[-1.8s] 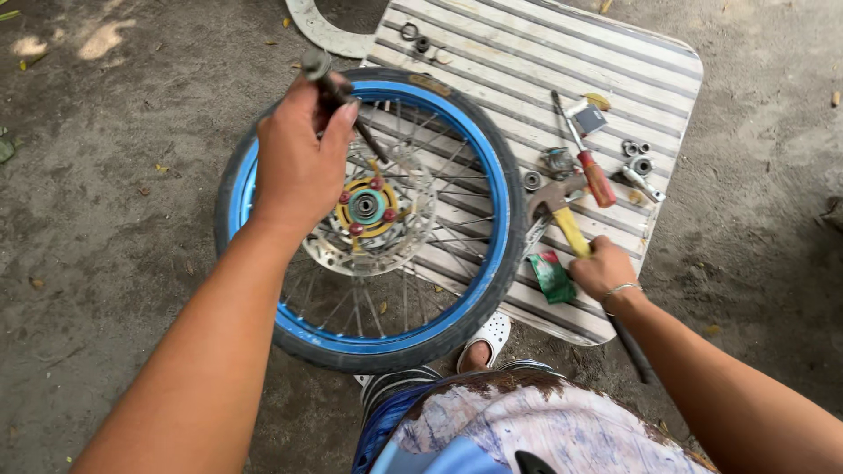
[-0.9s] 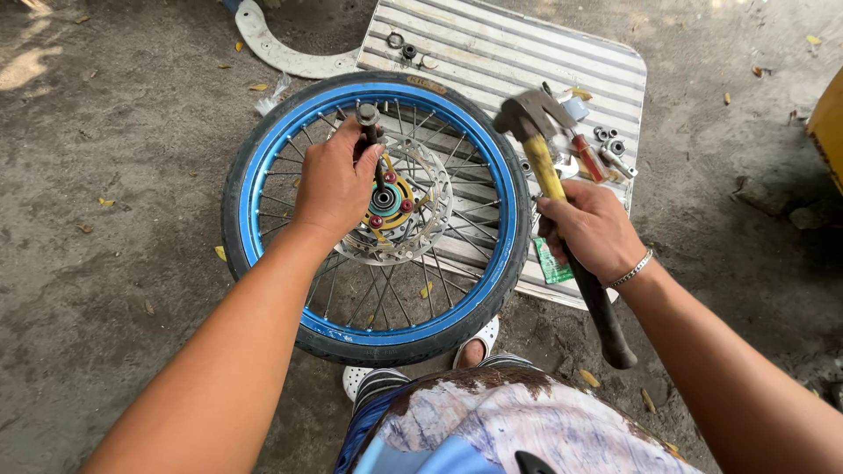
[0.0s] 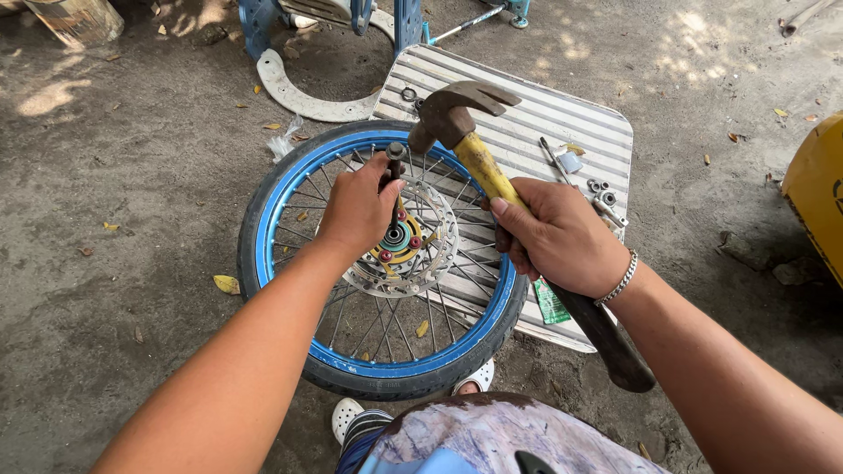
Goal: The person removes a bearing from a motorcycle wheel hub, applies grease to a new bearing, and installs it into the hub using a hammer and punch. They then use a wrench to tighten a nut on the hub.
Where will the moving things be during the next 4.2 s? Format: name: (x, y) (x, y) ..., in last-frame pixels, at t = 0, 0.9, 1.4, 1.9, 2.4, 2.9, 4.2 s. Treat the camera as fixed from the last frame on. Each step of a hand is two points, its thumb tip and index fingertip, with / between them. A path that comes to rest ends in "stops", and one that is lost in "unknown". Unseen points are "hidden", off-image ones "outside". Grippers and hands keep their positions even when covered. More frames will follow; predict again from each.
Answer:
claw hammer with yellow and black handle: (516, 211) (493, 200) (504, 206) (509, 208) (516, 217) (596, 288) (590, 321)
long dark metal punch bolt: (395, 182) (399, 182) (397, 192) (403, 197) (400, 192) (481, 197) (518, 197)
left hand: (400, 182)/(394, 173) (408, 183)/(403, 165) (403, 189)/(395, 182) (409, 199)/(408, 189) (406, 195)/(402, 182) (488, 204)/(492, 186) (462, 238)/(457, 224)
right hand: (494, 202)/(499, 232) (461, 175)/(478, 202) (485, 182)/(498, 215) (492, 189)/(502, 220) (494, 198)/(504, 229) (571, 269)/(583, 261) (568, 322)/(586, 309)

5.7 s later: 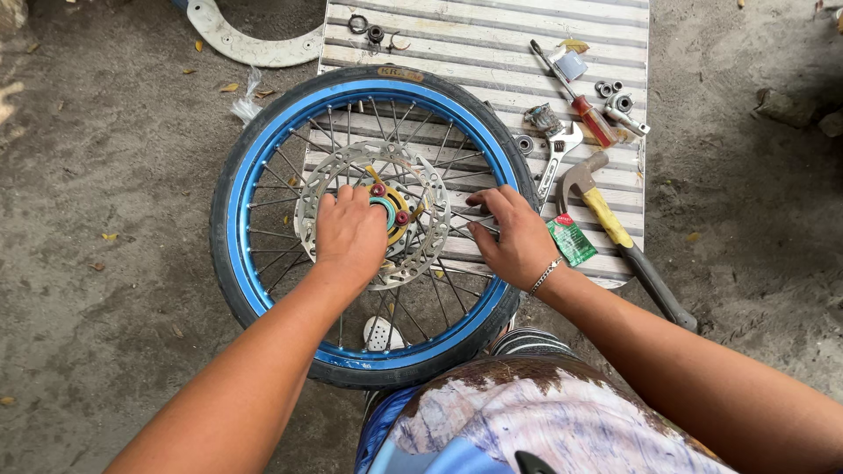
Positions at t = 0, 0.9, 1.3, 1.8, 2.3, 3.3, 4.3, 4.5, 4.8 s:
left hand: (373, 222)/(374, 223) (382, 224)/(373, 215) (383, 225)/(377, 218) (381, 226)/(379, 218) (382, 225)/(381, 217) (384, 226)/(355, 219) (377, 228)/(357, 222) (379, 224)/(355, 216) (378, 233)/(353, 217)
right hand: (473, 227)/(473, 202) (477, 224)/(478, 197) (473, 224)/(474, 196) (459, 233)/(455, 206) (439, 240)/(434, 212) (397, 227)/(412, 213) stops

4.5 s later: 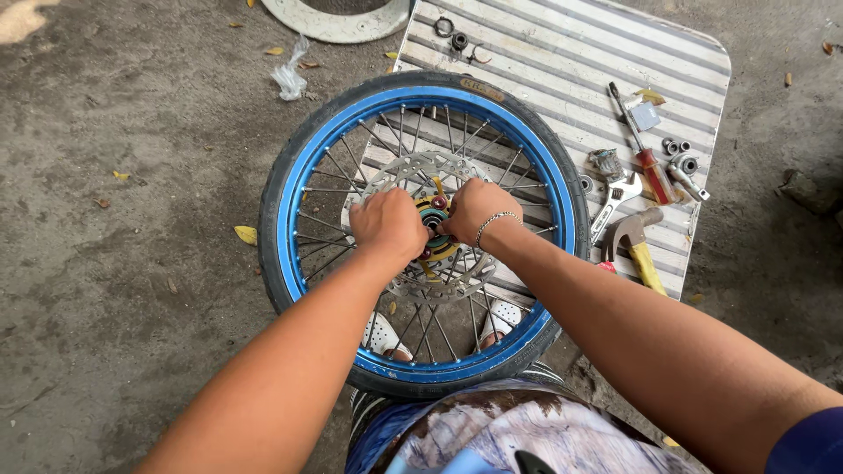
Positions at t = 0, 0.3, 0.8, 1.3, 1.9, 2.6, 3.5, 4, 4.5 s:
claw hammer with yellow and black handle: (643, 259) (643, 259) (643, 259) (691, 302) (699, 271) (743, 289) (748, 283) (739, 285) (738, 284)
silver adjustable wrench: (610, 207) (610, 207) (610, 207) (610, 207) (610, 207) (610, 207) (615, 211) (600, 228) (601, 228)
left hand: (425, 231)/(403, 217) (422, 240)/(398, 217) (432, 235)/(399, 215) (466, 220)/(436, 206) (599, 221)/(592, 218) (571, 226)/(567, 224) (597, 239)/(584, 231) (579, 235)/(573, 230) (589, 228)/(582, 224)
right hand: (439, 234)/(458, 220) (439, 234)/(456, 224) (443, 227)/(456, 222) (629, 246)/(640, 243) (648, 280)/(656, 269) (668, 275)/(668, 284) (667, 265)/(666, 275) stops

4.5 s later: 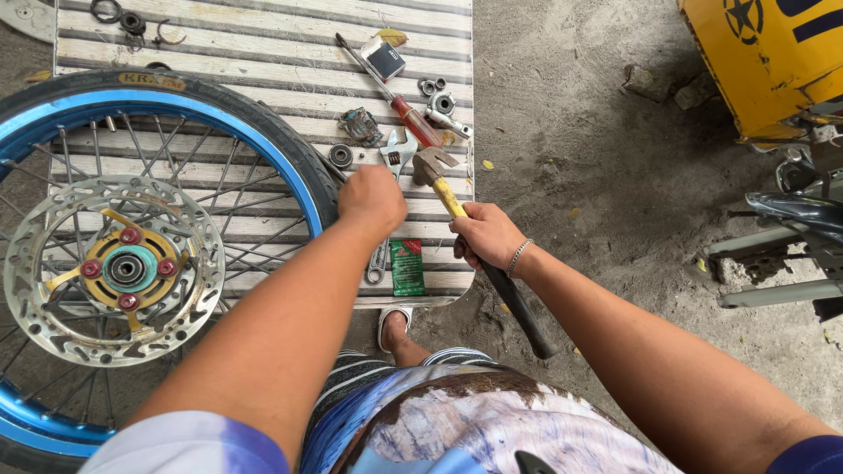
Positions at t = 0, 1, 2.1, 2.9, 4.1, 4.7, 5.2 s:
claw hammer with yellow and black handle: (474, 241) (475, 243) (244, 359) (226, 368) (248, 277) (262, 270) (256, 275)
silver adjustable wrench: (389, 198) (373, 189) (57, 326) (62, 328) (245, 283) (251, 274) (245, 274)
left hand: (384, 199)/(381, 195) (385, 179)/(390, 199) (74, 351)/(94, 348) (82, 356)/(98, 350) (133, 267)/(124, 260) (161, 249)/(149, 241) (150, 256)/(137, 246)
right hand: (452, 223)/(455, 233) (457, 216)/(455, 225) (251, 298)/(263, 308) (230, 297)/(248, 309) (240, 225)/(274, 211) (249, 221)/(284, 204) (245, 217)/(278, 206)

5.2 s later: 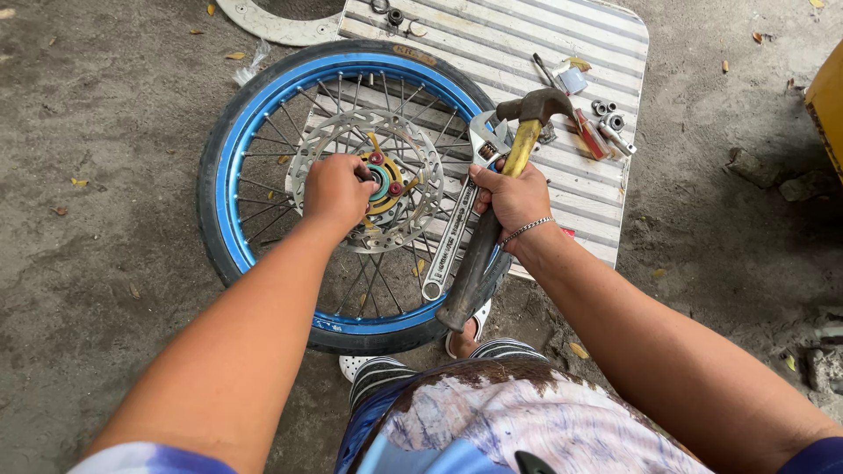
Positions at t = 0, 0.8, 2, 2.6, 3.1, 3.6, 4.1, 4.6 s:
claw hammer with yellow and black handle: (504, 195) (461, 225) (484, 241) (485, 247) (485, 238) (476, 220) stops
silver adjustable wrench: (462, 208) (358, 206) (371, 204) (371, 200) (373, 196) (372, 197) (373, 199) (372, 207)
left hand: (375, 186)/(367, 177) (352, 227)/(353, 246) (361, 235)/(364, 237) (363, 231)/(362, 235) (363, 229)/(362, 243) (367, 229)/(365, 242) stops
right hand: (473, 167)/(497, 166) (426, 199)/(433, 205) (445, 209)/(452, 222) (450, 217)/(458, 230) (453, 214)/(461, 228) (441, 206)/(459, 210) (439, 203)/(461, 205) (443, 204)/(458, 200)

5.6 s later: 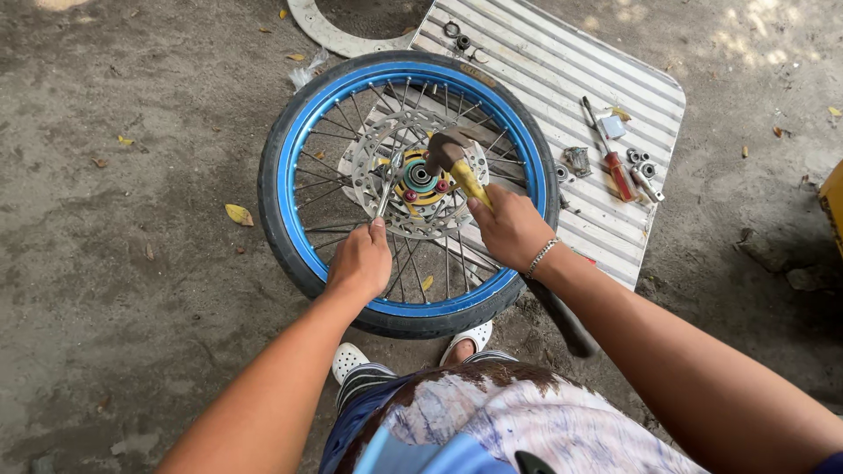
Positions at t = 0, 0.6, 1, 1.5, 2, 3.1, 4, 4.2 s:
claw hammer with yellow and black handle: (498, 230) (489, 217) (488, 215) (491, 211) (557, 217) (639, 244) (516, 250) (498, 252)
silver adjustable wrench: (386, 194) (374, 201) (372, 198) (370, 198) (435, 188) (591, 209) (561, 208) (561, 208)
left hand: (378, 217)/(378, 240) (369, 221)/(371, 250) (367, 221)/(370, 247) (366, 219)/(369, 248) (419, 219)/(410, 230) (572, 241)/(563, 226) (384, 200)/(393, 186) (391, 194)/(390, 181)
right hand: (471, 200)/(487, 212) (464, 200)/(480, 205) (465, 198)/(480, 202) (467, 200)/(480, 204) (540, 194)/(550, 206) (620, 219)/(623, 239) (496, 230)/(506, 247) (481, 225)/(488, 245)

